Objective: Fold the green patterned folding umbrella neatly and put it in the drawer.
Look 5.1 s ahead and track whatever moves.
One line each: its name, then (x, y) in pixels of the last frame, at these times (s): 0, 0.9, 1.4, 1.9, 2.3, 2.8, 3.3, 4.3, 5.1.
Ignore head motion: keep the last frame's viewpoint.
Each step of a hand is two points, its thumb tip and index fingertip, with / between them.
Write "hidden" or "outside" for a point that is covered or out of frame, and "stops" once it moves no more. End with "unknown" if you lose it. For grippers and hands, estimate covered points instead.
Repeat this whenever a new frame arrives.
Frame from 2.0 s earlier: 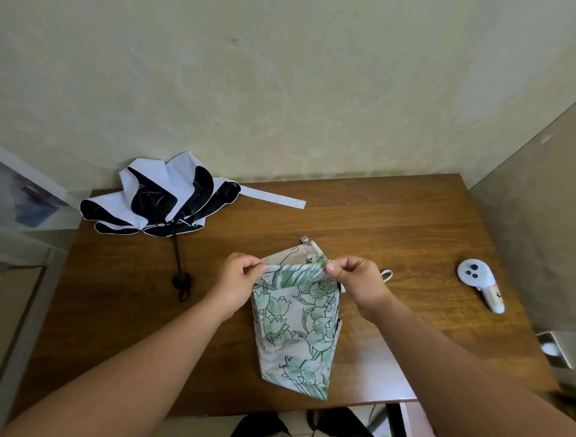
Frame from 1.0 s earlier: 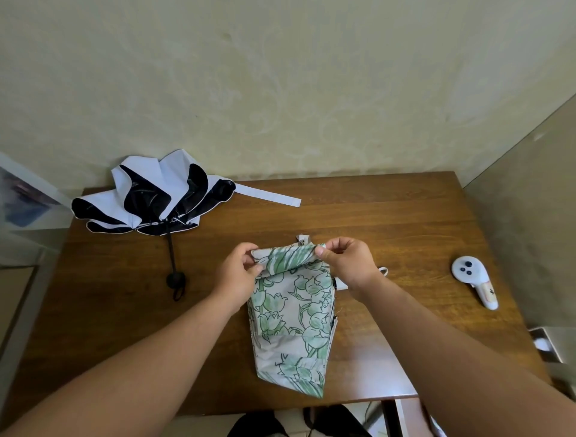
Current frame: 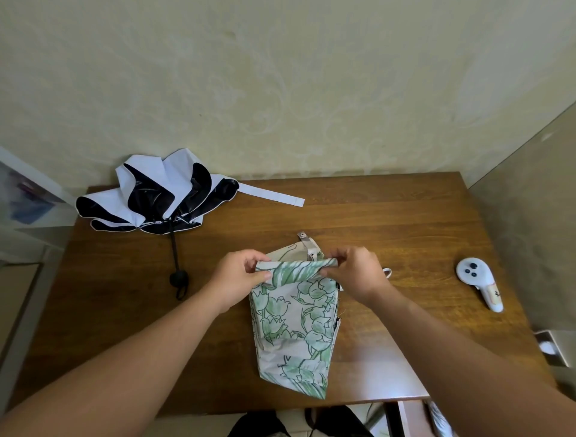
green patterned folding umbrella: (295, 301) (293, 307) (292, 307) (293, 309) (292, 305) (294, 303) (297, 304) (302, 310) (303, 312)
left hand: (271, 276)/(273, 262) (265, 329)/(293, 310) (267, 355)/(293, 341) (268, 346)/(289, 328) (284, 324)/(297, 313) (267, 265)/(258, 255) (280, 284)/(270, 272) (277, 294)/(272, 256) (264, 266)/(270, 262)
right hand: (319, 273)/(323, 268) (324, 342)/(320, 336) (322, 346)/(304, 337) (334, 357)/(313, 355) (318, 298)/(308, 284) (318, 265)/(315, 241) (313, 266)/(315, 255) (323, 270)/(328, 254) (330, 277)/(329, 262)

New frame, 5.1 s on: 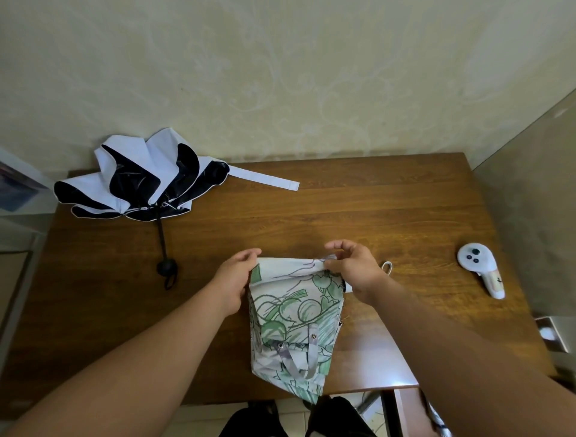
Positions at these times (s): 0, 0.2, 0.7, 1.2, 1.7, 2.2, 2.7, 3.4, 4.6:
green patterned folding umbrella: (297, 302) (297, 307) (296, 303) (296, 310) (297, 317) (298, 324) (299, 328) (299, 331) (243, 253)
left hand: (256, 254)/(263, 249) (268, 273)/(265, 251) (263, 262)/(258, 248) (267, 292)/(270, 285) (258, 317)/(274, 309) (268, 324)/(280, 313) (271, 326)/(284, 313) (293, 324)/(292, 289) (208, 265)/(211, 213)
right hand: (325, 265)/(325, 249) (317, 258)/(317, 259) (322, 252)/(328, 240) (324, 287)/(321, 281) (330, 303)/(333, 300) (347, 333)/(336, 319) (310, 294)/(309, 274) (325, 320)/(320, 289) (298, 271)/(287, 228)

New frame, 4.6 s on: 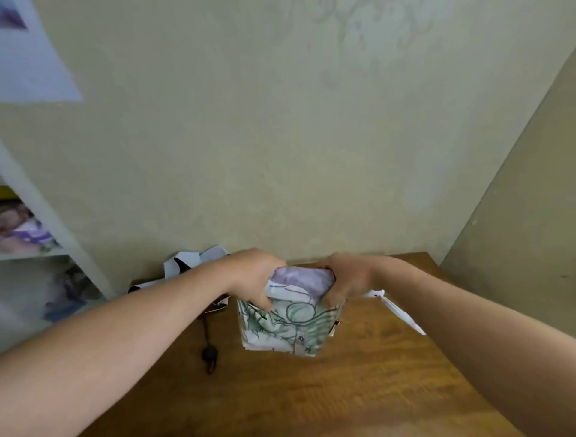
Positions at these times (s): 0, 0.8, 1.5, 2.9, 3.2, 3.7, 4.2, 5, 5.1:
green patterned folding umbrella: (293, 302) (255, 309) (273, 312) (263, 299) (269, 307) (279, 311) (273, 291) (291, 287) (297, 282)
left hand: (274, 310)/(273, 281) (236, 321)/(246, 295) (255, 338)/(269, 288) (244, 329)/(259, 301) (251, 334)/(266, 311) (265, 340)/(279, 306) (257, 317)/(265, 290) (260, 297)/(268, 282) (262, 291)/(275, 274)
right hand: (327, 306)/(317, 287) (302, 294)/(284, 232) (303, 293)/(305, 279) (308, 276)/(305, 243) (308, 277)/(304, 247) (307, 264)/(306, 251) (338, 224)/(356, 200) (311, 304)/(299, 273) (316, 298)/(308, 270)

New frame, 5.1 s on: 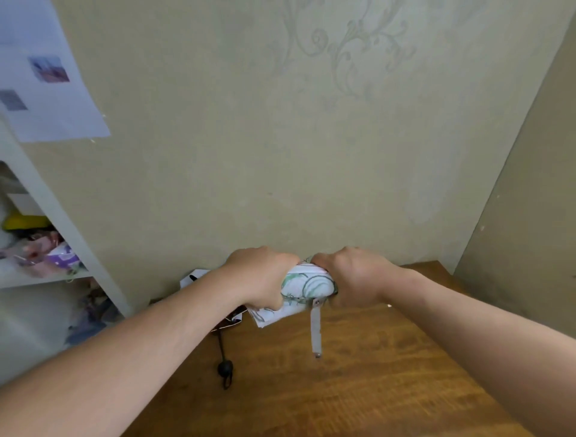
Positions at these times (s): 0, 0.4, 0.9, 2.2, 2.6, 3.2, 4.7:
green patterned folding umbrella: (306, 286) (342, 270) (359, 261) (308, 300) (310, 292) (307, 281) (315, 270)
left hand: (274, 296)/(285, 279) (316, 277)/(347, 240) (364, 281)/(361, 244) (291, 316)/(298, 285) (285, 308)/(298, 285) (279, 287)/(290, 266) (320, 295)/(316, 229)
right hand: (325, 300)/(316, 275) (379, 285)/(361, 272) (377, 272)/(370, 264) (324, 309)/(330, 296) (330, 308)/(322, 277) (320, 292)/(329, 281) (328, 280)/(327, 257)

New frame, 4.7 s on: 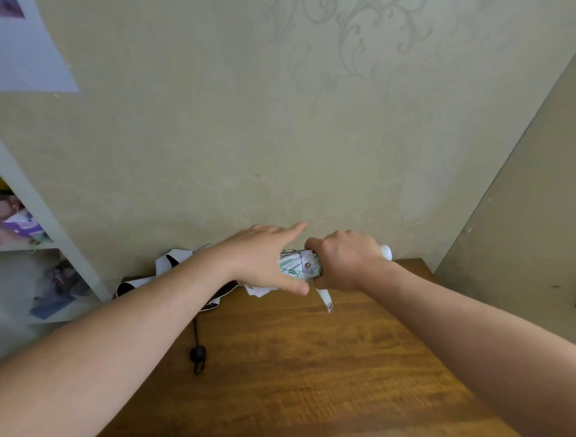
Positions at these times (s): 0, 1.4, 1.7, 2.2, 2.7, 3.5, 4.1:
green patterned folding umbrella: (300, 265) (303, 268) (307, 267) (311, 273) (307, 284) (316, 272) (309, 286)
left hand: (303, 294)/(304, 220) (277, 269)/(283, 260) (283, 287)/(284, 275) (288, 282)/(288, 271) (291, 316)/(287, 302) (289, 284)/(289, 273) (290, 301)/(301, 284)
right hand: (312, 276)/(314, 251) (312, 286)/(322, 267) (316, 277)/(327, 256) (312, 294)/(328, 276) (319, 296)/(324, 278) (333, 291)/(331, 280) (323, 306)/(310, 274)

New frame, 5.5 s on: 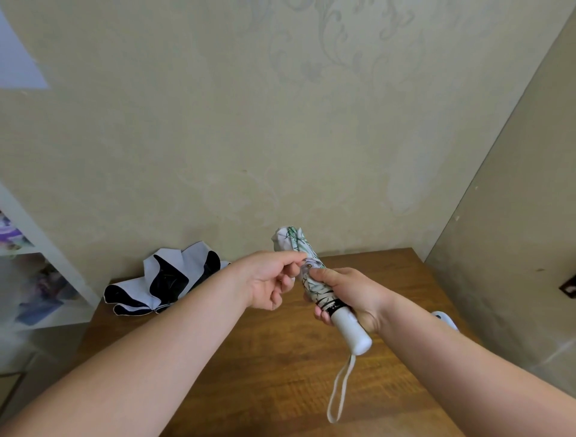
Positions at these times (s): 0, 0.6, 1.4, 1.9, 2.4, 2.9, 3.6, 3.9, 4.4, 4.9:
green patterned folding umbrella: (313, 277) (307, 279) (311, 272) (297, 267) (291, 250) (280, 250) (294, 247) (309, 241) (318, 237) (318, 234)
left hand: (307, 259)/(299, 268) (303, 262)/(295, 277) (298, 249)/(311, 261) (291, 220)/(304, 235) (294, 199)/(296, 221) (264, 196)/(268, 207) (266, 195)/(277, 207) (307, 253)/(305, 259) (303, 248)/(310, 262) (304, 244)/(309, 260)
right hand: (306, 274)/(304, 288) (301, 276)/(300, 291) (307, 262)/(302, 286) (303, 259)/(283, 278) (300, 275)/(294, 285) (338, 264)/(291, 289) (318, 257)/(284, 271) (326, 257)/(305, 250) (326, 257)/(311, 256) (331, 250)/(304, 258)

